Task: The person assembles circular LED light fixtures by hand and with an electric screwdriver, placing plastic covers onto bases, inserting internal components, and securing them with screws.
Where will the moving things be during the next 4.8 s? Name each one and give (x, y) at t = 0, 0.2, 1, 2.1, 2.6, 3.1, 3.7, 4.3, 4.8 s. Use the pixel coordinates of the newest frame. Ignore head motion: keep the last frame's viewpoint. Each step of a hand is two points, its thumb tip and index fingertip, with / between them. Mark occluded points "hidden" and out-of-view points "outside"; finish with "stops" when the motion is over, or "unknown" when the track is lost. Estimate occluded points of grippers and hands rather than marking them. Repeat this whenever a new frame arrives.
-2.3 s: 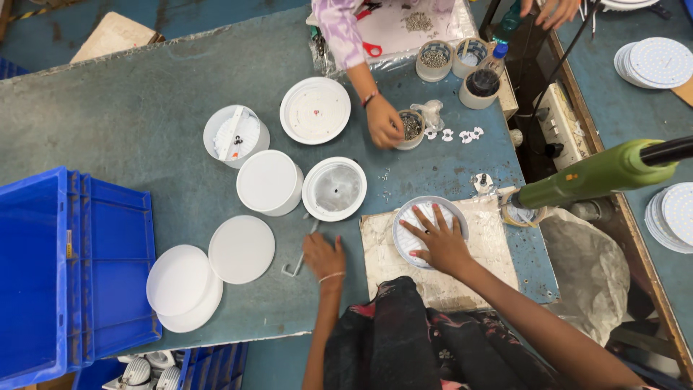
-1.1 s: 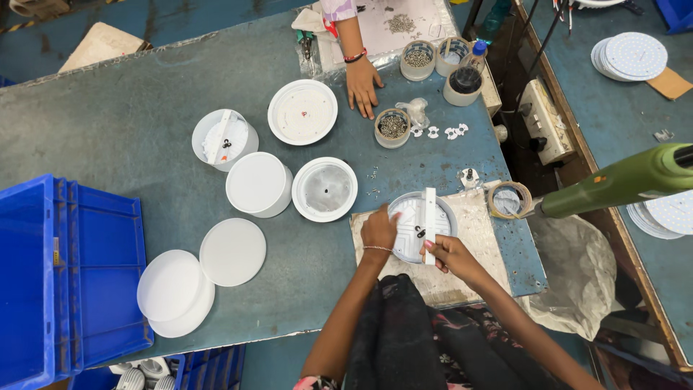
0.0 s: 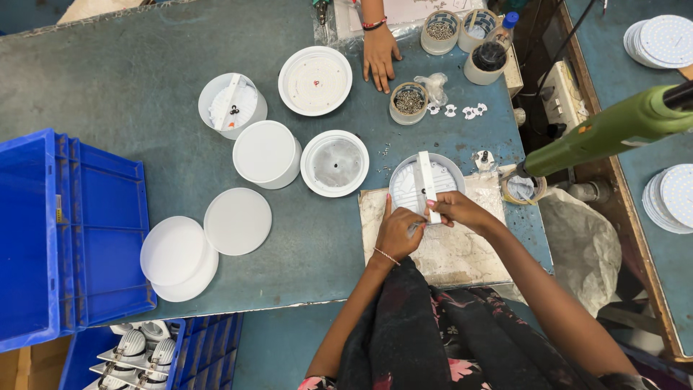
white round light housing: (427, 187) (426, 186) (427, 190) (424, 188) (428, 197) (427, 216) (438, 229) (447, 247) (448, 257)
left hand: (422, 225)/(422, 222) (425, 226)/(423, 225) (416, 159)/(414, 156) (417, 226)/(423, 226) (424, 209)/(422, 201) (423, 212)/(422, 207) (445, 260)/(434, 216) (438, 275)/(434, 231) (446, 286)/(437, 236)
right hand: (427, 203)/(430, 217) (426, 203)/(428, 217) (422, 210)/(425, 211) (430, 218)/(438, 217) (447, 213)/(439, 187) (434, 236)/(427, 201) (439, 255)/(438, 217) (445, 220)/(430, 229) (448, 238)/(433, 239)

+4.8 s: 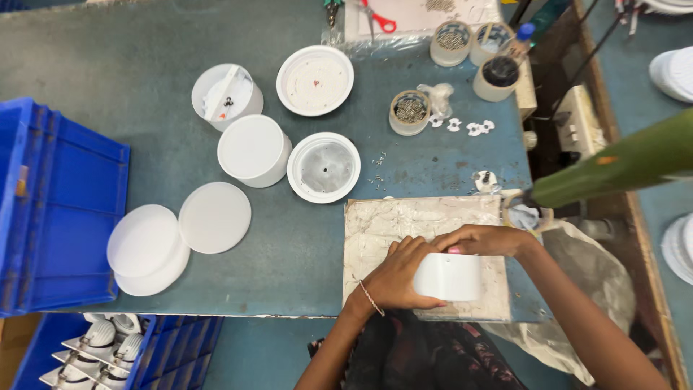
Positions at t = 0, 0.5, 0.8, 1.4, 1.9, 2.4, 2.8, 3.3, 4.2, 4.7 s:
white round light housing: (446, 275) (444, 308) (441, 323) (425, 330) (424, 309) (423, 307) (413, 324) (401, 320) stops
left hand: (440, 308)/(436, 249) (446, 343)/(444, 290) (440, 363)/(442, 312) (419, 368)/(428, 322) (418, 351)/(417, 300) (420, 350)/(418, 296) (419, 346)/(410, 293) (409, 341)/(395, 288) (411, 337)/(399, 288) (411, 335)/(399, 286)
right hand: (448, 254)/(432, 254) (452, 289)/(434, 277) (445, 301)/(431, 285) (436, 300)/(421, 288) (426, 273)/(416, 265) (426, 270)/(416, 262) (410, 218)/(402, 209) (382, 180)/(378, 175) (410, 293)/(406, 287) (410, 299)/(403, 293)

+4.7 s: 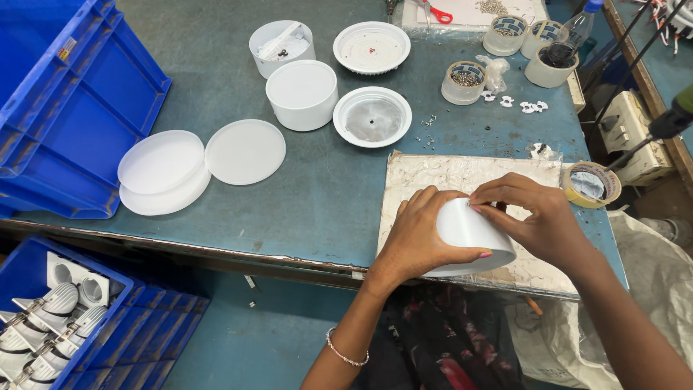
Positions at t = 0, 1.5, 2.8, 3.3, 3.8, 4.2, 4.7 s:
green electric screwdriver: (678, 113) (678, 113) (650, 97) (623, 95) (614, 93) (607, 88) (589, 84)
right hand: (482, 213)/(474, 202) (504, 201)/(501, 182) outside/(656, 72) outside/(627, 73) outside/(616, 76) outside/(611, 73) (682, 34)/(603, 71)

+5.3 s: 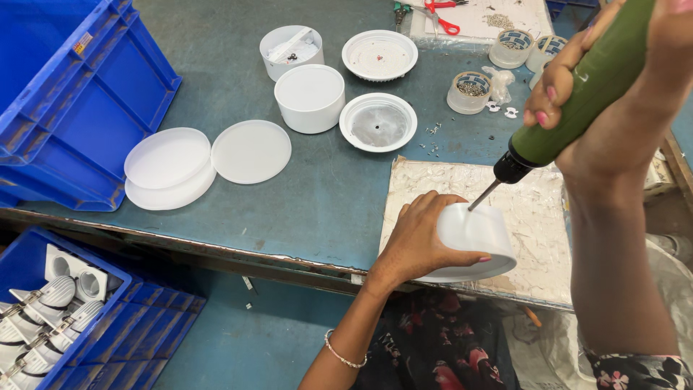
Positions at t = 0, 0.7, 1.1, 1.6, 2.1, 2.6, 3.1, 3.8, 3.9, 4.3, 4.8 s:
white round light housing: (472, 242) (469, 239) (458, 256) (444, 246) (450, 244) (445, 250) (445, 247) (442, 242) (440, 243) (444, 241) (447, 239)
white metal bracket strip: hidden hidden (453, 226) (450, 246) (455, 242) (445, 232) (440, 229) (438, 227) (445, 237) (437, 223) (436, 211)
green electric screwdriver: (579, 92) (657, 118) (687, 177) (682, 242) (671, 222) (670, 144) stops
left hand: (484, 262)/(463, 204) (485, 260)/(459, 203) (488, 304)/(479, 244) (462, 306)/(462, 284) (433, 213)/(424, 191) (427, 202)/(429, 200) (422, 209)/(427, 202) (416, 207)/(416, 202) (419, 208)/(416, 201) (421, 210)/(421, 201) (422, 205)/(423, 201)
right hand: (676, 53)/(591, 80) outside/(660, 61) outside/(670, 126) (661, 213)/(651, 212) (645, 270)/(659, 259) (448, 243)/(462, 241) (448, 239)/(454, 237) (440, 236)/(447, 225) (437, 220)/(447, 220) (431, 209)/(436, 225) (432, 209)/(436, 227)

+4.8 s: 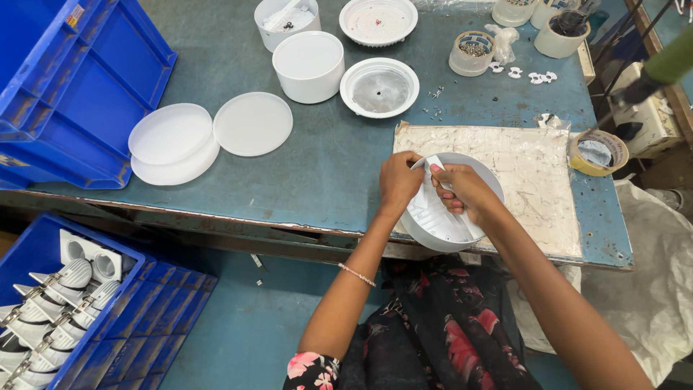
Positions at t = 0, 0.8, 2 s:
white metal bracket strip: (439, 173) (451, 197) (445, 204)
white round plate with grey metal center: (379, 88) (379, 88) (325, 120)
left hand: (423, 166)/(424, 162) (430, 151)/(431, 157) (334, 147)/(336, 136)
right hand: (433, 168)/(438, 186) (429, 168)/(435, 189) (447, 134)/(446, 122)

